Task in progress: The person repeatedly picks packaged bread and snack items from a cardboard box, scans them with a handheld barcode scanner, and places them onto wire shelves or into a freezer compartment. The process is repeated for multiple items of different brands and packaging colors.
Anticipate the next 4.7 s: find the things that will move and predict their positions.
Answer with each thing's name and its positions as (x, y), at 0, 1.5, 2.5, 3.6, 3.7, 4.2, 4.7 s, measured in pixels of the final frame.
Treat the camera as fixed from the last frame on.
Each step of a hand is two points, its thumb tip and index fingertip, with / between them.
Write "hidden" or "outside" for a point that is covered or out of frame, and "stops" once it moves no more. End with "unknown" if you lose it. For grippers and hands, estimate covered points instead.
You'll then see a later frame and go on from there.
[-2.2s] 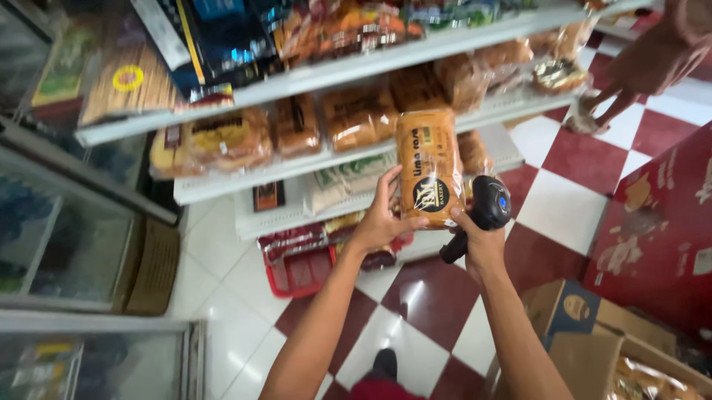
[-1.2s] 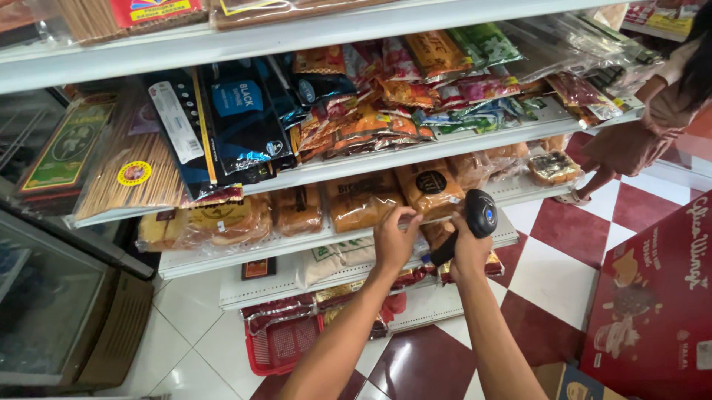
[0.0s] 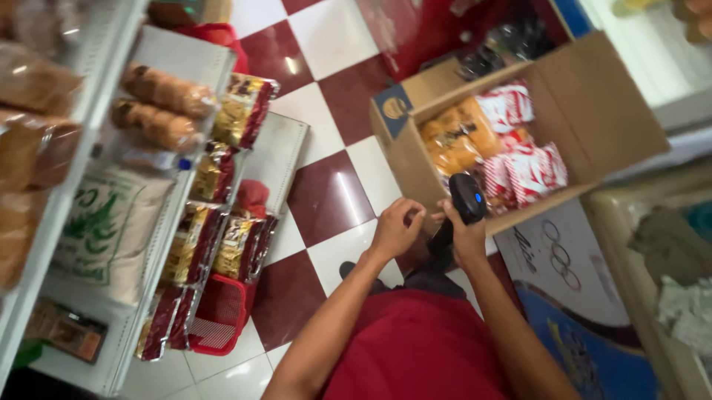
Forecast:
black handheld barcode scanner: (465, 200) (567, 175) (654, 196) (625, 181) (621, 180) (522, 159) (408, 208)
square clear pack of bread buns: (458, 136) (506, 149) (596, 183) (581, 185) (571, 189) (458, 179) (318, 236)
left hand: (422, 210)/(419, 208) (487, 176)/(476, 170) (562, 222)/(598, 203) (560, 189)/(532, 157) (548, 191)/(523, 167) (419, 239)/(417, 197) (338, 257)/(315, 243)
right hand: (446, 204)/(448, 198) (549, 177)/(548, 175) (615, 202)/(624, 186) (596, 192)/(601, 180) (591, 194)/(597, 178) (489, 174)/(501, 157) (400, 232)/(403, 230)

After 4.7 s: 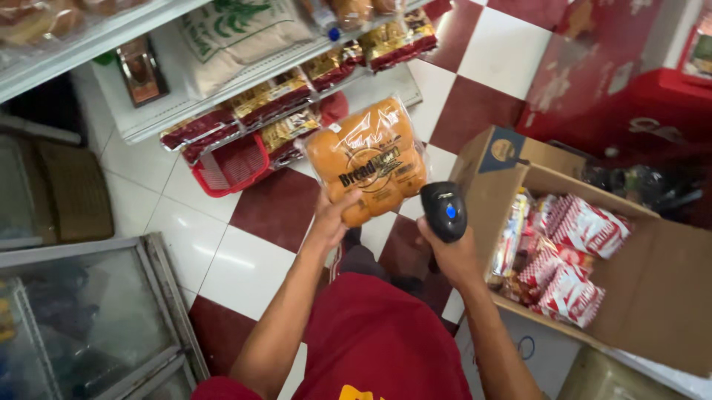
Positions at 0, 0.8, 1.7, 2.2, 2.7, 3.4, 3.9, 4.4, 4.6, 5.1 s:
black handheld barcode scanner: (444, 212) (401, 165) outside outside outside (469, 193) (521, 355) outside outside outside
square clear pack of bread buns: (366, 161) (307, 139) outside outside outside outside hidden hidden hidden hidden
left hand: (359, 193)/(351, 169) (302, 172)/(301, 151) (178, 42)/(136, 10) (177, 1)/outside (173, 3)/outside (417, 170)/(417, 174) (499, 309)/(496, 307) (535, 378)/(525, 375) outside outside
right hand: (420, 222)/(423, 224) (375, 178)/(386, 181) outside outside outside (446, 186)/(454, 182) (512, 338)/(513, 332) outside outside outside

